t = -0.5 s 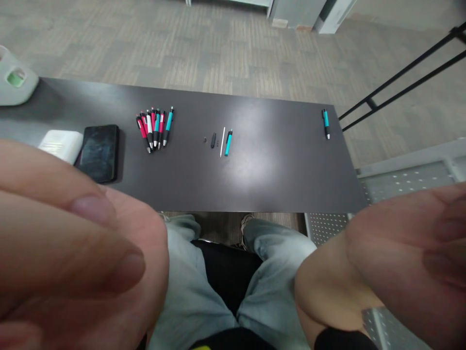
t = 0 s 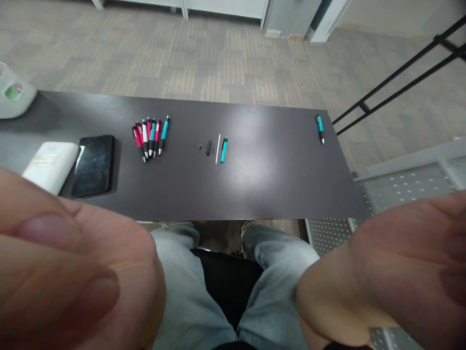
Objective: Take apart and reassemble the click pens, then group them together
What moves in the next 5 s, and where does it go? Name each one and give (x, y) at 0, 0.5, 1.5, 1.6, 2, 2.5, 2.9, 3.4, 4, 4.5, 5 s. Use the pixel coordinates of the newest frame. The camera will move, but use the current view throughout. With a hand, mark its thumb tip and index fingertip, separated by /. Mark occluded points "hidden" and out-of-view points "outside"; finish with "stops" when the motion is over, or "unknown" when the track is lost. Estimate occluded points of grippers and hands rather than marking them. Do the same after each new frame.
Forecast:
teal click pen: (224, 150) (224, 150) (264, 139) (267, 138) (267, 146) (262, 150) (254, 152) (238, 153) (234, 155) (234, 155) (234, 151)
white ink refill: (218, 149) (218, 149) (232, 155) (233, 149) (230, 145) (234, 144) (236, 148) (228, 148) (225, 147) (226, 146) (223, 140)

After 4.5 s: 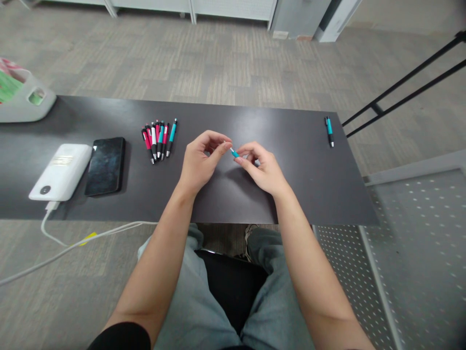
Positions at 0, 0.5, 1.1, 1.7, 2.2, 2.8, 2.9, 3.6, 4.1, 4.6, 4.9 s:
teal click pen: (240, 157) (240, 153) (246, 149) (242, 152) (239, 155) (239, 155) (239, 155) (242, 152) (247, 152) stops
white ink refill: (232, 150) (230, 144) (239, 138) (231, 143) (227, 147) (229, 148) (230, 147) (233, 145) stops
black pen grip section: (212, 148) (212, 148) (212, 148) (212, 148) (212, 148) (217, 149) (217, 149) (221, 149) (217, 137) (220, 138) (223, 142)
small pen spring: hidden hidden hidden (216, 136) (220, 138) (228, 146) (229, 145) (232, 143) (232, 141) (232, 143) (232, 145)
left hand: (233, 143)/(229, 143) (233, 146)/(231, 135) (223, 155)/(221, 151) (220, 136)/(213, 134) (221, 137)/(215, 134) (236, 152)/(232, 140) (231, 147)/(228, 137) (225, 153)/(220, 149) (217, 136)/(218, 134) (218, 138)/(212, 136) (221, 140)/(215, 138)
right hand: (234, 158)/(235, 156) (236, 154)/(235, 153) (241, 152)/(243, 148) (236, 160)/(239, 152) (232, 164)/(236, 155) (232, 162)/(236, 155) (232, 162)/(236, 154) (235, 160)/(240, 152) (239, 156)/(242, 151) stops

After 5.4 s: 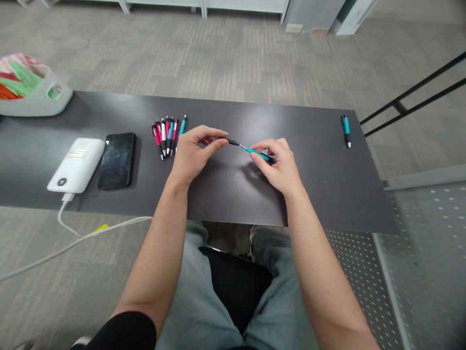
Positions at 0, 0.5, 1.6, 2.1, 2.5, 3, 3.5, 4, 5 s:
teal click pen: (259, 155) (260, 155) (261, 154) (257, 156) (254, 154) (251, 154) stops
black pen grip section: (233, 142) (228, 139) (229, 141) (238, 147) stops
left hand: (229, 142)/(228, 135) (226, 137)/(223, 131) (226, 138)/(223, 133) (239, 145)/(231, 140) (238, 145)/(230, 143) (237, 147)/(230, 144) (238, 146)/(231, 144) (240, 150)/(232, 145) (237, 142)/(228, 152)

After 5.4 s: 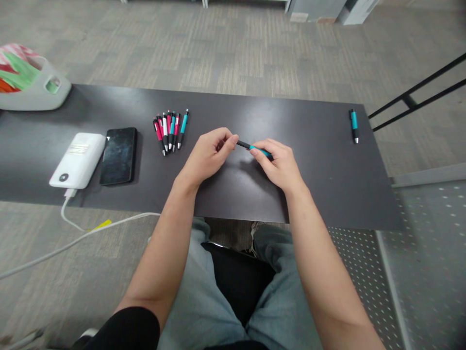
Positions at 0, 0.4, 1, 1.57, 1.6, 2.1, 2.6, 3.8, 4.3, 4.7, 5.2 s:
silver pen tip cone: (219, 144) (219, 144) (232, 138) (233, 139) (233, 139) (234, 141) (235, 140) (235, 143) hidden hidden hidden
left hand: (242, 139)/(233, 151) (224, 136)/(216, 131) (238, 142)/(231, 136) (239, 141)/(232, 138) (239, 141)/(232, 138) (240, 145)/(232, 133) (238, 135)/(232, 140) (240, 137)/(234, 147) (241, 138)/(235, 148) (240, 138)/(232, 156) (244, 143)/(237, 156)

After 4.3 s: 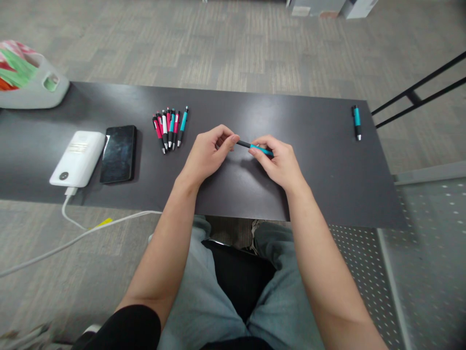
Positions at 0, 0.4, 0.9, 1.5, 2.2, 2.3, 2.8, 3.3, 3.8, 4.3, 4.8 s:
teal click pen: (255, 148) (255, 148) (256, 150) (254, 144) (326, 123) (348, 119) (355, 113) (350, 120) stops
black pen grip section: (244, 144) (245, 145) (247, 147) (247, 142) (320, 142) (343, 137) (347, 133) (352, 129) stops
silver pen tip cone: hidden hidden hidden hidden (317, 152) (340, 146) (346, 142) (353, 137) stops
left hand: (241, 136)/(235, 146) (241, 136)/(232, 153) (244, 140)/(237, 154) (248, 147)/(250, 141) (260, 153)/(260, 143) (259, 154)/(259, 149) (262, 152)/(261, 157) (257, 151)/(257, 156) (200, 129)/(199, 125) (194, 134)/(186, 128) (188, 133)/(181, 132)
right hand: (245, 154)/(249, 151) (248, 154)/(247, 152) (253, 155)/(249, 157) (256, 152)/(257, 140) (317, 132)/(317, 130) (337, 128)/(339, 127) (351, 123)/(360, 123) (371, 127)/(370, 130) (430, 246)/(433, 242) (361, 187)/(362, 167) (265, 150)/(264, 143)

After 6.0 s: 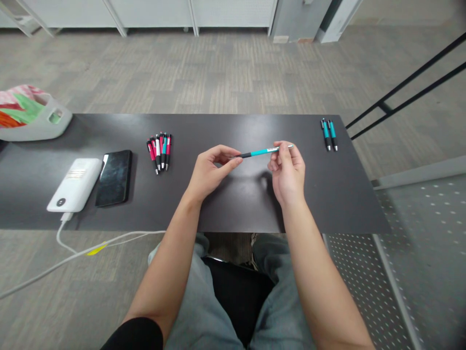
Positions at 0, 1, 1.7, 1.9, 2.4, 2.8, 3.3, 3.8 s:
teal click pen: (262, 152) (260, 152) (239, 162) (237, 158) (240, 158) (243, 159) (251, 160) (251, 163)
left hand: (245, 160)/(240, 155) (242, 157)/(237, 152) (220, 136)/(230, 137) (219, 136)/(226, 142) (222, 139)/(226, 140) (228, 141)/(232, 144) (220, 148)/(219, 144) (221, 163)/(222, 160)
right hand: (284, 143)/(274, 145) (290, 142)/(275, 147) (250, 158)/(233, 173) (241, 162)/(239, 173) (243, 163)/(239, 164) (245, 164)/(240, 164) (253, 164)/(252, 162) (253, 165)/(250, 165)

